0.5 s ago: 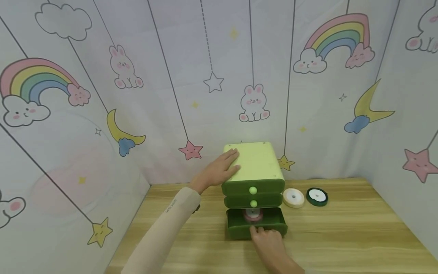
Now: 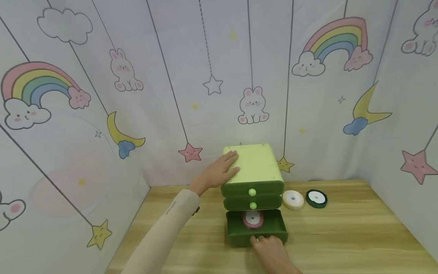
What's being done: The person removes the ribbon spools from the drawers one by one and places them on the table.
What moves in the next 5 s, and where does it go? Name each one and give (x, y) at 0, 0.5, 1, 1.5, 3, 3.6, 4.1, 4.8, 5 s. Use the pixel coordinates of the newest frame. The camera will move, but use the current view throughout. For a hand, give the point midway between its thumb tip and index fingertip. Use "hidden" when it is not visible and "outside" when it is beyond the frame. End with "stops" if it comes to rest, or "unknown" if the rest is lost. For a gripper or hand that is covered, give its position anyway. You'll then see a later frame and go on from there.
pink ribbon spool: (253, 219) (253, 219) (253, 219) (253, 219) (253, 219) (253, 224) (252, 225) (250, 227) (251, 229)
right hand: (253, 243) (253, 254) (254, 254) (250, 254) (249, 226) (246, 227) (246, 228) stops

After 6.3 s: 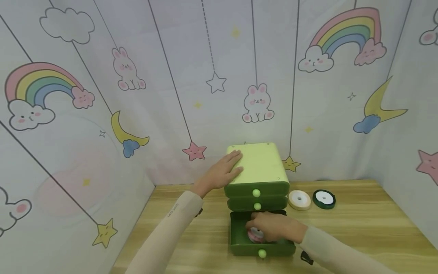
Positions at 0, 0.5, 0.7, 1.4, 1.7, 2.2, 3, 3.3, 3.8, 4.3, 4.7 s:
pink ribbon spool: (257, 233) (260, 232) (262, 230) (282, 221) (298, 214) (321, 201) (341, 194) (345, 195) (347, 198) (349, 200) (352, 200)
right hand: (250, 235) (251, 234) (253, 231) (272, 220) (287, 213) (309, 200) (328, 192) (332, 193) (336, 194) (336, 194) (333, 190)

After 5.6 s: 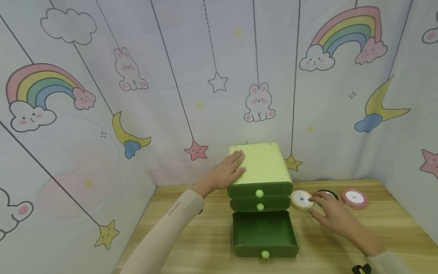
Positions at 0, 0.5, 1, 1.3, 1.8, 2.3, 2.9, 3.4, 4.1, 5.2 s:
dark green drawer with round knob: (265, 237) (265, 237) (265, 237) (265, 237) (265, 237) (264, 236) (264, 236) (265, 236) (264, 234) (261, 224)
right hand: (303, 205) (285, 220) (271, 238) (267, 248) (260, 256) (257, 262) (255, 264) (256, 261) (259, 250) (256, 230)

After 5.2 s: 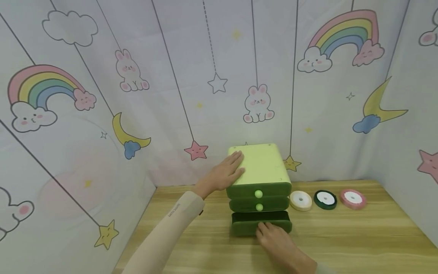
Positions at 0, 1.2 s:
right hand: (256, 231) (256, 221)

